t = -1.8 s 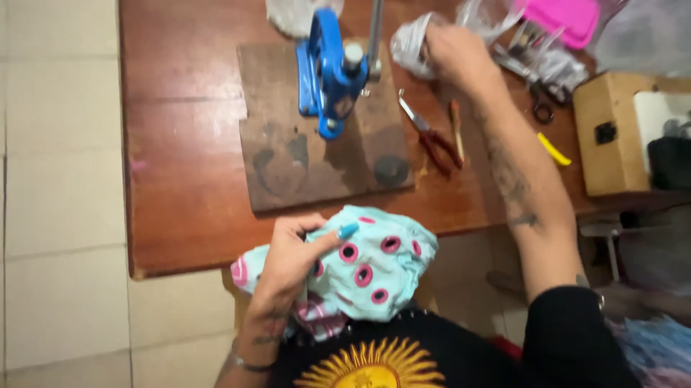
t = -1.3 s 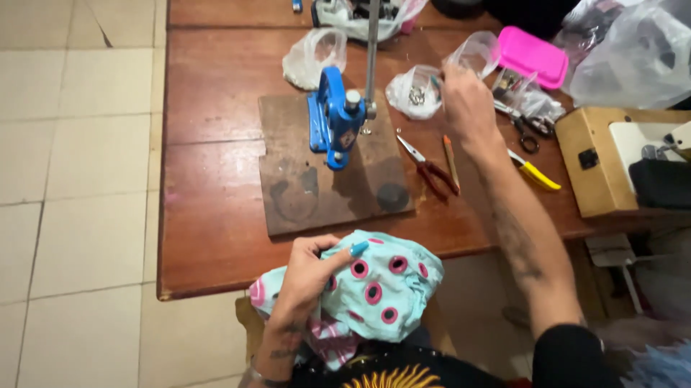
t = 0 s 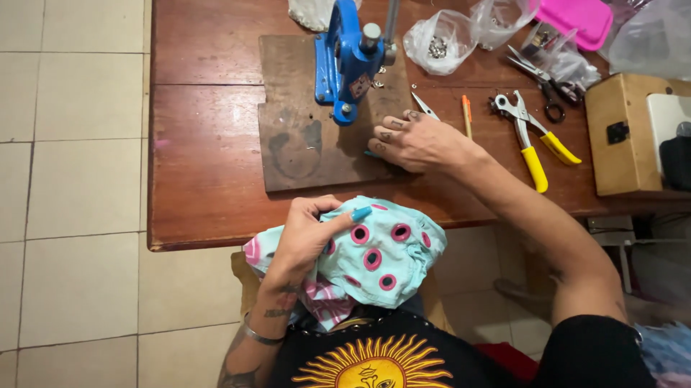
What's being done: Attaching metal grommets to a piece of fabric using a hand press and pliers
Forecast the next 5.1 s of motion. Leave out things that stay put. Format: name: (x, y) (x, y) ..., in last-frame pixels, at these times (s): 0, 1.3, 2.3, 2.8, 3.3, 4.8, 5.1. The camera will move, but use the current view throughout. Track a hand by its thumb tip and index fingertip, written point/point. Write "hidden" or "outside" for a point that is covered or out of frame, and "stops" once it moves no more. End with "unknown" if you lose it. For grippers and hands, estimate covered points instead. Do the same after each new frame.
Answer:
mint fabric with pink eyelets: (358, 259) (356, 259) (361, 263) (351, 251) (349, 256) (297, 259) (293, 260)
left hand: (365, 217)/(360, 218) (364, 217)/(357, 220) (363, 217)/(357, 224) (357, 204)/(359, 203) (352, 194)/(351, 206) (352, 206)/(353, 219) (354, 211)/(352, 218)
right hand: (377, 150)/(376, 146) (381, 180)/(380, 179) (374, 178)/(368, 170) (368, 195)/(369, 192) (378, 197)/(378, 190) (365, 195)/(368, 202) (358, 190)/(363, 197)

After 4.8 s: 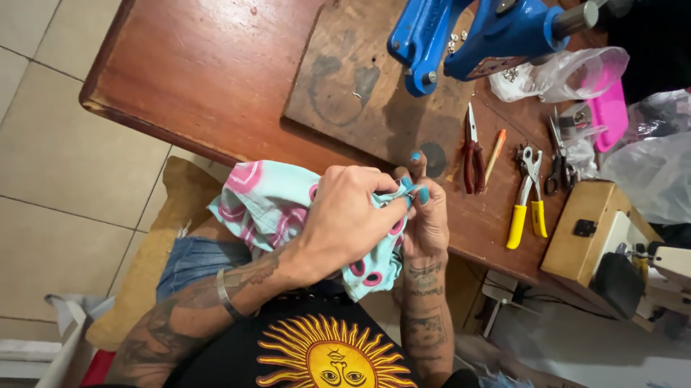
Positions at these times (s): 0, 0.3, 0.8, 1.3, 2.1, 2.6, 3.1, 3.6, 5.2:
mint fabric with pink eyelets: (302, 221) (298, 220) (299, 220) (308, 219) (384, 233) (388, 187) (380, 168) (380, 169) (379, 176)
small silver grommet cap: (411, 194) (409, 197) (406, 201) (404, 205) (429, 187) hidden hidden hidden hidden
left hand: (406, 198)/(397, 211) (406, 204)/(397, 210) (402, 205)/(396, 217) (401, 213)/(397, 219) (424, 202)/(411, 199) (447, 109)/(439, 104) (436, 65)/(430, 66) (439, 64)/(430, 65) (426, 64)/(420, 62)
right hand: (417, 191)/(410, 197) (417, 183)/(409, 190) (416, 199)/(410, 203) (409, 202)/(425, 188) (448, 182)/(434, 180) (463, 99)/(494, 92) (467, 77)/(492, 78) (462, 79)/(488, 79) unknown

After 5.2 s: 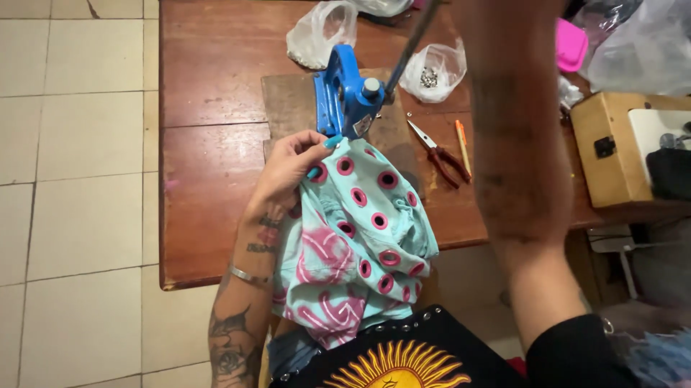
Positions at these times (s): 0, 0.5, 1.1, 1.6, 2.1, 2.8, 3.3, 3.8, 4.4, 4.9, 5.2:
mint fabric with pink eyelets: (351, 235) (347, 244) (346, 237) (353, 242) (356, 271) (354, 284) (356, 282) (353, 283) (353, 282) (369, 299) (380, 293)
metal lever of blue hand press: hidden (396, 177) (404, 50) (386, 79) stops
small metal press die: (345, 166) (345, 166) (345, 166) (345, 166) (345, 166) (345, 166) (369, 159) (344, 157) (336, 145) (347, 145) (347, 145)
left hand: (334, 148)/(328, 149) (333, 151)/(326, 152) (330, 150)/(327, 148) (339, 151)/(340, 148) (354, 225)/(349, 218) (360, 255)/(346, 257) (357, 253)/(348, 253) (358, 254)/(345, 251) (358, 253)/(345, 250) (383, 271)/(388, 269) (354, 280)/(355, 262)

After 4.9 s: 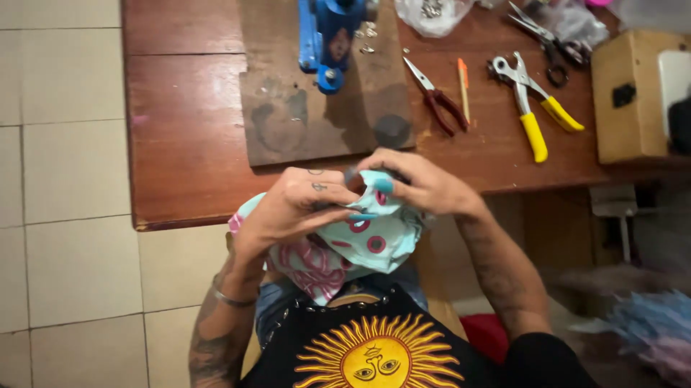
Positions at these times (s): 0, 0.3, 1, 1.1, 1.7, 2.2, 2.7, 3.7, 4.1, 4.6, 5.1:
mint fabric with pink eyelets: (340, 239) (356, 235) (363, 241) (369, 239) (344, 314) (327, 212) (323, 200) (319, 209) (319, 213) (319, 218) (294, 206)
small silver grommet post: hidden hidden hidden hidden hidden hidden hidden hidden (384, 103) (362, 123) (360, 140)
left hand: (356, 209)/(361, 208) (328, 220)/(330, 202) (320, 247)/(322, 226) (310, 251)/(312, 234) (233, 261)/(229, 263) (303, 180)/(286, 146) (339, 166)/(336, 158) (342, 179)/(330, 164) (339, 182)/(331, 160) (343, 175)/(340, 162) (351, 161)/(364, 147)
right hand: (383, 188)/(360, 165) (442, 154)/(434, 153) (439, 179)/(433, 187) (450, 178)/(443, 181) (485, 235)/(484, 226) (397, 152)/(390, 152) (390, 135)/(389, 132) (422, 38)/(423, 30) (391, 105)/(404, 87) (368, 121)/(370, 102) (359, 147)/(378, 137)

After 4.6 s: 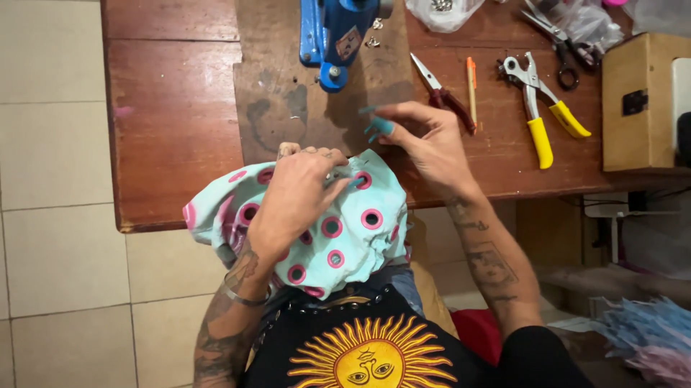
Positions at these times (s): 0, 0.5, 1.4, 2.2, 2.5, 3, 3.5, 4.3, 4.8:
mint fabric with pink eyelets: (318, 226) (294, 221) (294, 221) (326, 237) (328, 240) (326, 246) (329, 253) (321, 257) (316, 256)
small silver grommet post: (369, 129) (368, 151) (368, 137) (352, 168) hidden hidden hidden hidden hidden
left hand: (345, 181)/(342, 167) (358, 174)/(372, 158) (328, 171)/(320, 143) (337, 199)/(330, 185) (347, 206)/(346, 195) (358, 207)/(347, 196) (368, 217)/(365, 209) (352, 218)/(349, 206) (354, 218)/(347, 207)
right hand: (376, 127)/(379, 106) (367, 158)/(388, 149) (380, 147)/(377, 144) (367, 167)/(367, 164) (352, 173)/(351, 167) (362, 178)/(361, 179) (359, 194)/(362, 194) (362, 208)/(361, 207) (359, 229)/(357, 210)

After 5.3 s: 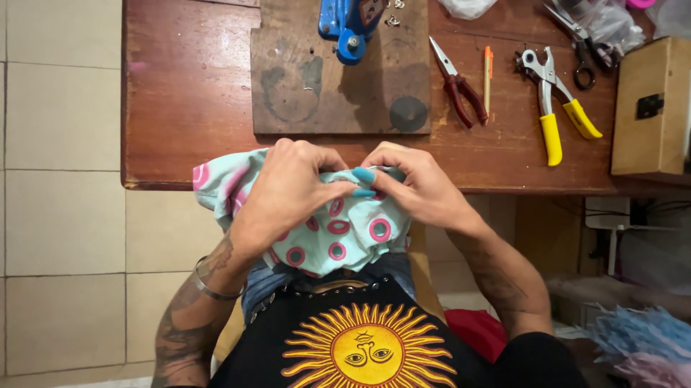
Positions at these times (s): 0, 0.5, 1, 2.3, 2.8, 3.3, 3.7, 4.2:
mint fabric with pink eyelets: (321, 222) (325, 224) (326, 218) (322, 192) (318, 193) (319, 196) (313, 202) (262, 196)
small silver grommet cap: hidden hidden hidden hidden outside (373, 126) (359, 145) (359, 149)
left hand: (357, 191)/(351, 181) (359, 198)/(354, 192) (360, 193)/(361, 191) (351, 158)/(343, 169) (350, 156)/(347, 165) (347, 154)/(347, 156) (353, 155)/(348, 159) (350, 153)/(344, 162)
right hand: (365, 176)/(361, 179) (370, 181)/(368, 185) (368, 172)/(372, 177) outside outside (377, 114)/(375, 104) (364, 145)/(364, 141) (362, 145)/(355, 138)

